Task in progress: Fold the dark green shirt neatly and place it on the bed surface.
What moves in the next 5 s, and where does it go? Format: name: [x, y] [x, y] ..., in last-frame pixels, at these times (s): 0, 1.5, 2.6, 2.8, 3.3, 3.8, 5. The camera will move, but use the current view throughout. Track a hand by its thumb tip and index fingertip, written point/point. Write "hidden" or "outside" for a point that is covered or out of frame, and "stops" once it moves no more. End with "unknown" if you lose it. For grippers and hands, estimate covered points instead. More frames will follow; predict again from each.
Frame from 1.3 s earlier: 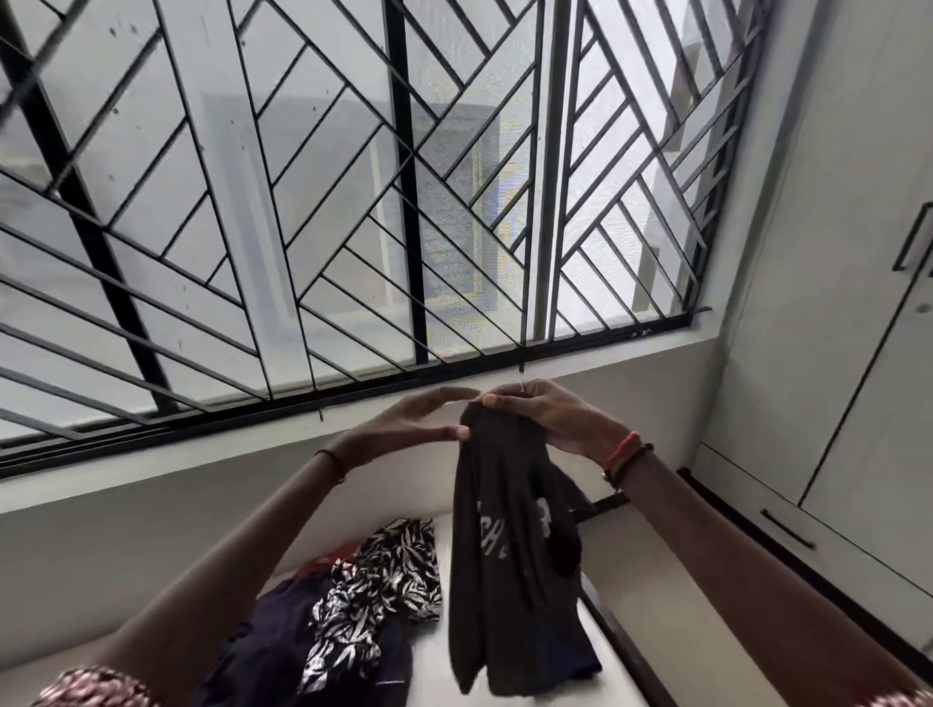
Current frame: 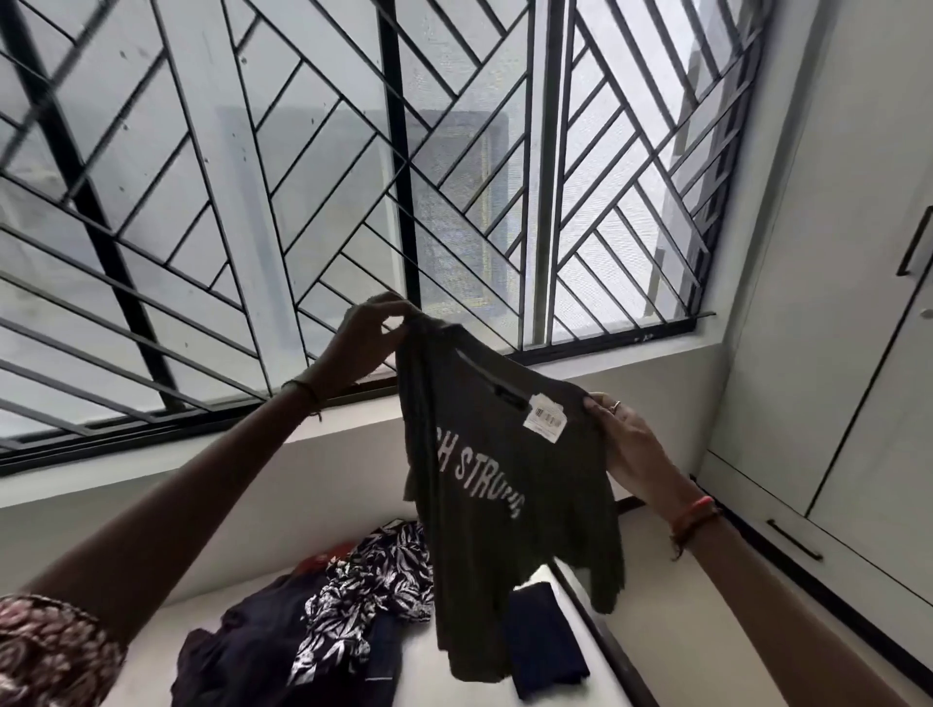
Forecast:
dark green shirt: [503, 488] [487, 578] [450, 572] [437, 547] [409, 455] [383, 420] [399, 412]
left hand: [408, 325]/[419, 321] [462, 418]/[468, 423] [470, 411]/[464, 403] [464, 386]/[465, 376] [384, 267]/[388, 259] [363, 245]/[364, 243] [382, 233]/[381, 227]
right hand: [576, 403]/[573, 402] [466, 416]/[486, 427] [481, 448]/[472, 418] [484, 425]/[478, 417] [490, 422]/[486, 418] [500, 410]/[496, 411] [492, 425]/[512, 422]

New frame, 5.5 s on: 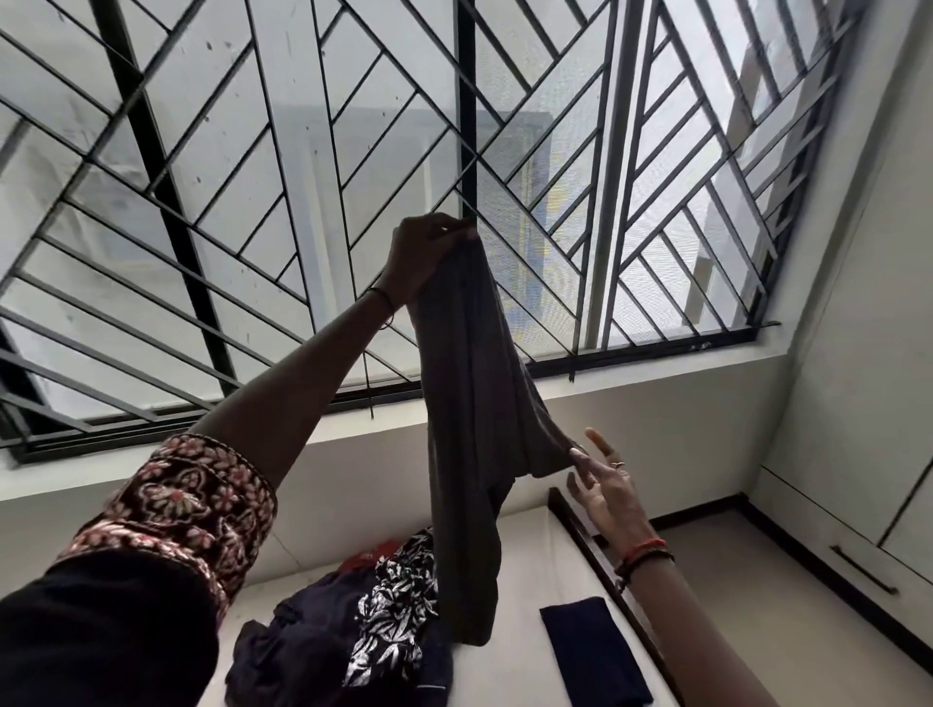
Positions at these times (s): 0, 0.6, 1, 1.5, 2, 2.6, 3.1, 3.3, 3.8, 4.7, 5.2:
dark green shirt: [475, 423] [485, 421] [493, 428] [484, 437] [469, 442] [475, 481] [533, 505] [540, 514] [518, 516] outside outside
left hand: [473, 234]/[468, 231] [473, 249]/[468, 245] [478, 249]/[472, 248] [496, 248]/[490, 243] [464, 233]/[457, 232] [384, 361]/[391, 351] [434, 361]/[433, 366] [466, 370]/[466, 367] [454, 408]/[454, 407] outside outside
right hand: [572, 457]/[586, 431] [611, 449]/[617, 438] [628, 450]/[626, 442] [509, 506]/[521, 511] [515, 483]/[520, 496] [639, 437]/[631, 422] [709, 443]/[703, 435] [727, 453]/[723, 446] [648, 474]/[646, 464] outside outside

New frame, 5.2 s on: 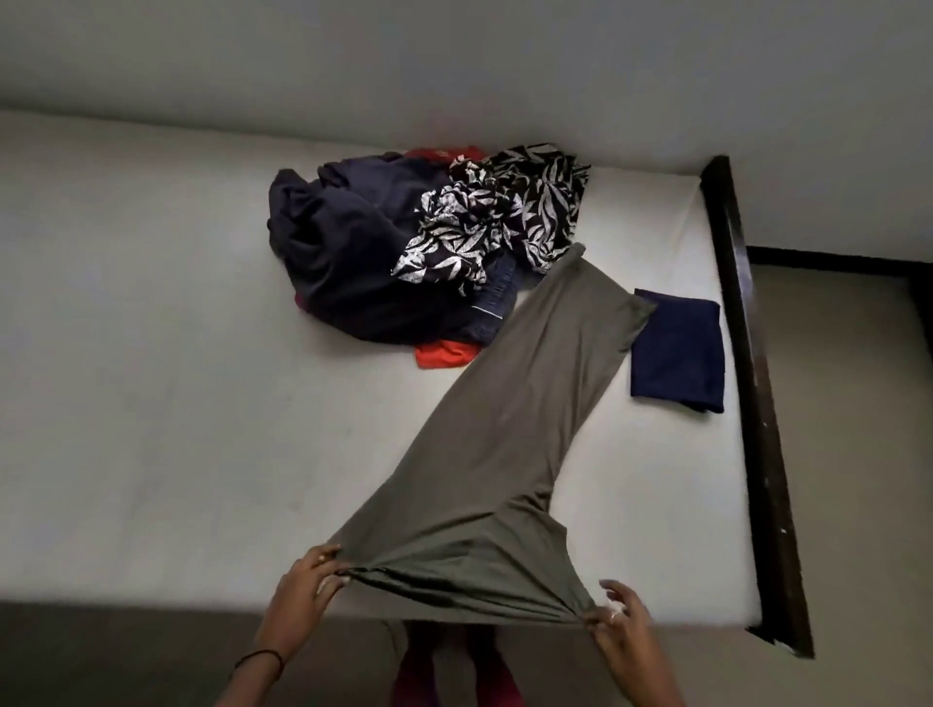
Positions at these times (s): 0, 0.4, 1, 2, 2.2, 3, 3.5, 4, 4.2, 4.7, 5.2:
dark green shirt: [496, 452] [501, 411] [515, 382] [492, 422] [506, 411] [512, 408] [519, 407] [503, 434] [503, 433] [505, 426] [519, 416]
left hand: [343, 588]/[354, 575] [346, 554]/[348, 565] [340, 531]/[335, 523] [399, 450]/[418, 492] [399, 454]/[408, 505] [386, 470]/[412, 452] [444, 472]/[466, 455] [420, 445]/[421, 477] [423, 436]/[434, 457] [425, 443]/[427, 439] [430, 477]/[464, 446]
right hand: [592, 624]/[589, 616] [547, 445]/[543, 450] [457, 379]/[458, 371] [374, 602]/[359, 537] [405, 528]/[396, 523] [410, 566]/[428, 509] [437, 550]/[442, 513] [463, 543]/[444, 529] [506, 495]/[477, 475] [517, 454]/[515, 433] [489, 511]/[490, 473]

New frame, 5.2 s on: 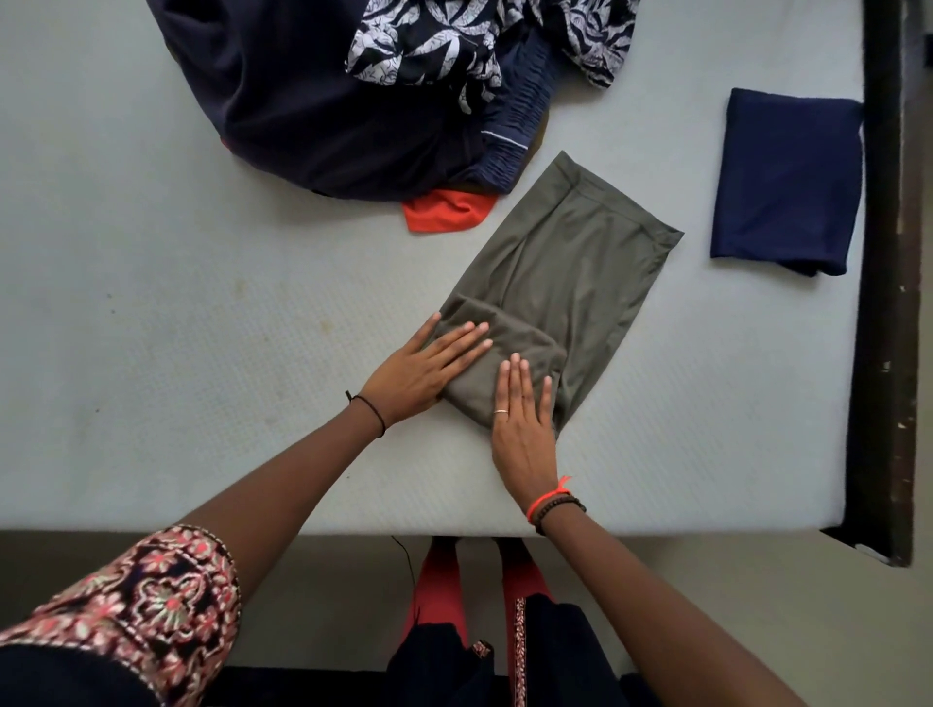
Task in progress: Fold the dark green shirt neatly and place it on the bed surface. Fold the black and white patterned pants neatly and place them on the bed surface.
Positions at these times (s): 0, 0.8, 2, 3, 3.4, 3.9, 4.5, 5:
dark green shirt: [554, 292] [524, 360] [538, 333] [722, 218] [800, 170] [795, 179] [807, 189] [807, 189]
left hand: [438, 377]/[479, 336] [464, 368]/[444, 368] [502, 336]/[491, 344] [698, 163]/[694, 160] [796, 187]/[753, 189] [754, 227]/[742, 239] [697, 263]/[693, 273] [456, 141]/[458, 148]
right hand: [515, 416]/[515, 369] [563, 401]/[553, 383] [572, 320]/[611, 307] [805, 214]/[784, 210] [833, 214]/[827, 213] [842, 232]/[830, 243] [765, 298]/[771, 300] [594, 187]/[597, 179]

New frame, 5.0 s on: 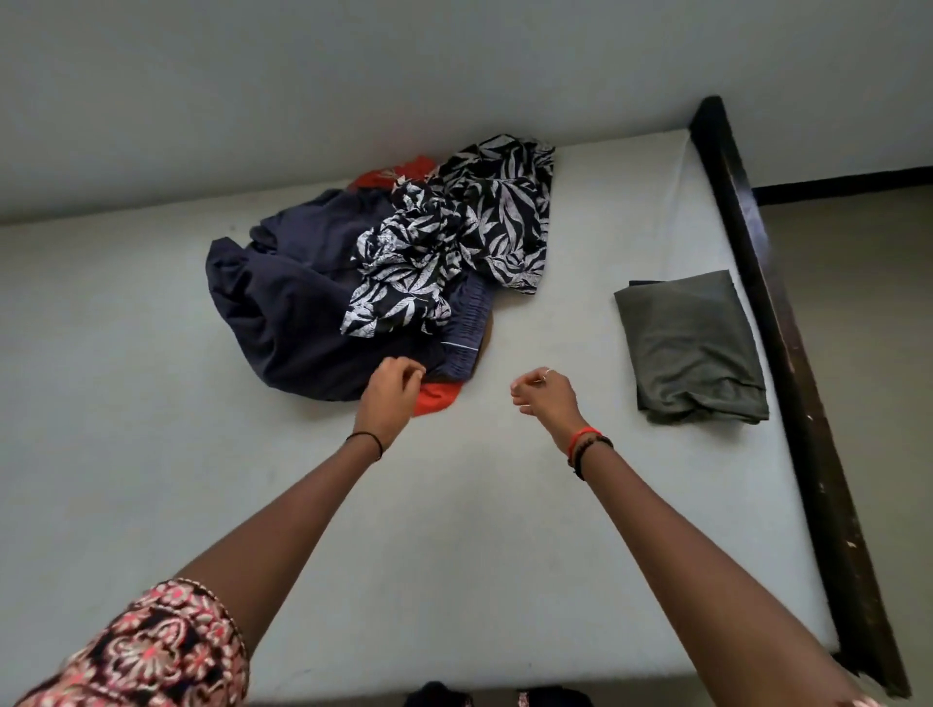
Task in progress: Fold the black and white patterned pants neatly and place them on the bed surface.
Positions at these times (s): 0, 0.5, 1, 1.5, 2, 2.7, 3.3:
black and white leaf-patterned pants: [455, 233] [460, 226] [463, 254] [553, 240] [604, 428] [733, 340] [858, 95]
left hand: [414, 376]/[418, 377] [404, 295]/[402, 291] [460, 426]/[465, 409] [413, 269]/[497, 347] unknown
right hand: [518, 389]/[517, 388] [444, 314]/[435, 312] [437, 298]/[434, 311] [688, 222]/[685, 223] outside/[779, 705] unknown

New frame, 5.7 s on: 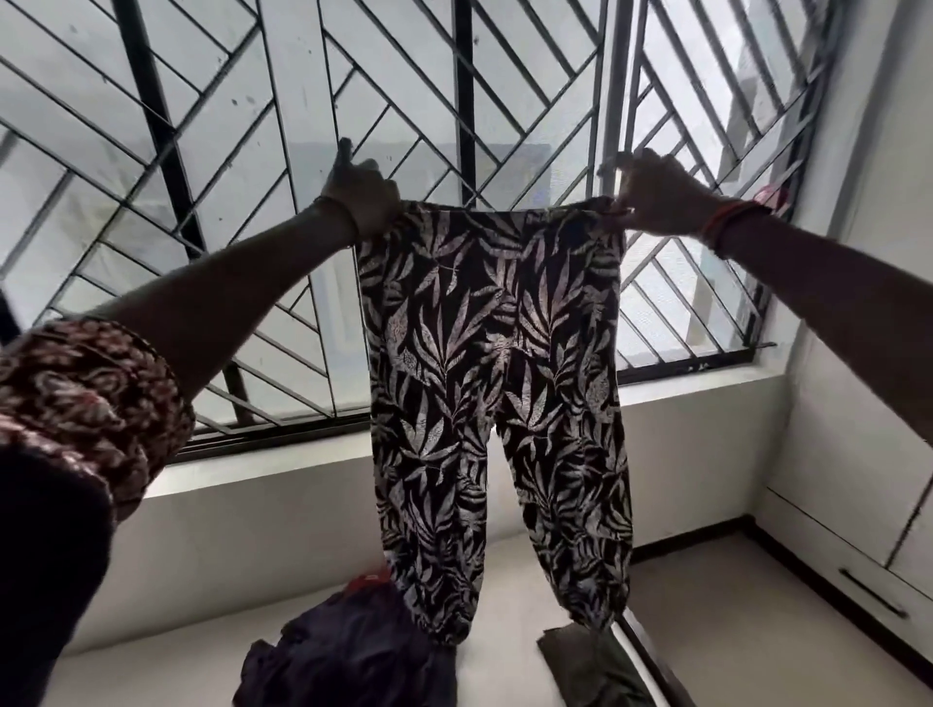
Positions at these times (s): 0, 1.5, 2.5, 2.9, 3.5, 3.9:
black and white leaf-patterned pants: [499, 394] [549, 472] [579, 483] [579, 480] [556, 507] [567, 511]
right hand: [597, 234]/[610, 197] [657, 311]/[678, 296] [673, 317]/[676, 320] [701, 336]/[692, 330] [608, 373]/[614, 376] [552, 353]/[557, 358]

